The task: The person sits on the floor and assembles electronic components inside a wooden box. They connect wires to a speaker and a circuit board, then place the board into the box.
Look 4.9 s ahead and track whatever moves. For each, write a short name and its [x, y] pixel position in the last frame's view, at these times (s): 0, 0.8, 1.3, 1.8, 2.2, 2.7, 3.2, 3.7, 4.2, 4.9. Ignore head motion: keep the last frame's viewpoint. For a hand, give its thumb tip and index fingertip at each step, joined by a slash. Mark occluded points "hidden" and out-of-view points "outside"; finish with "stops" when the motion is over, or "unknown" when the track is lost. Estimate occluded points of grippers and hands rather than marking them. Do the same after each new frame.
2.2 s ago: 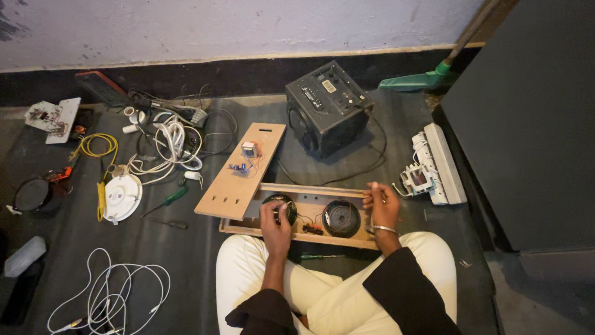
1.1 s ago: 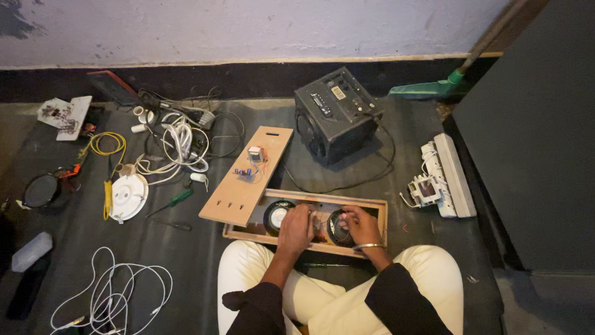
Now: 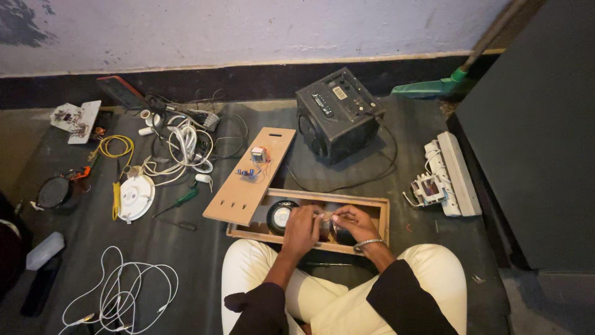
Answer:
left hand: [320, 216]/[318, 213] [326, 212]/[324, 208] [327, 211]/[326, 209] [327, 213]/[326, 210] [315, 207]/[316, 200] [298, 205]/[306, 198] [301, 208]/[307, 200] [327, 216]/[316, 202] [332, 220]/[327, 211] [328, 218]/[328, 213]

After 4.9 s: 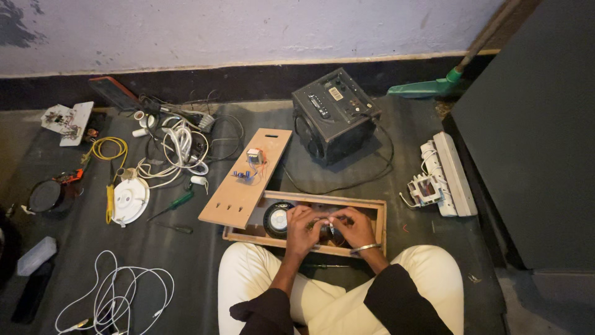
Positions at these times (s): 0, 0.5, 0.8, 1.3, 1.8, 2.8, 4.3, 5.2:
left hand: [326, 220]/[326, 215] [322, 216]/[320, 217] [317, 212]/[314, 209] [325, 217]/[323, 213] stops
right hand: [331, 220]/[333, 216] [331, 218]/[333, 215] [332, 216]/[333, 214] [332, 216]/[332, 214] [341, 208]/[339, 204] [332, 223]/[340, 210] stops

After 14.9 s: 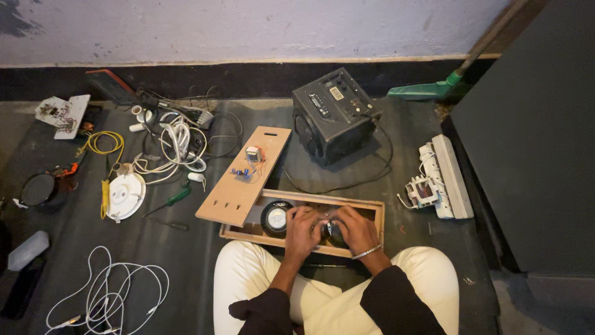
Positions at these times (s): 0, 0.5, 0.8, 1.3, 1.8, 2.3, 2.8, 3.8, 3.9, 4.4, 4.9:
right hand: [337, 223]/[333, 216] [336, 223]/[333, 218] [335, 218]/[335, 217] [338, 223]/[334, 217] [336, 221]/[334, 216] [331, 220]/[330, 223] [338, 217]/[337, 214] [325, 223]/[328, 213] [326, 222]/[327, 215] [336, 210]/[335, 208] [326, 221]/[325, 213]

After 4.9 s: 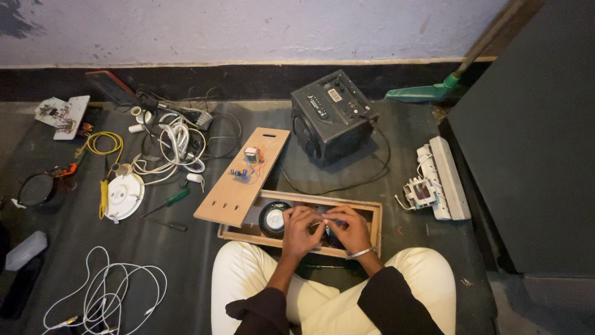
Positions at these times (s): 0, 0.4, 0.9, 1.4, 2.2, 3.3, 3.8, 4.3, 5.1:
right hand: [325, 222]/[324, 214] [328, 222]/[331, 217] [330, 218]/[328, 214] [329, 217]/[334, 215] [332, 222]/[331, 207] [337, 213]/[337, 208] [332, 226]/[329, 217] [330, 221]/[330, 218] [330, 217]/[334, 220]

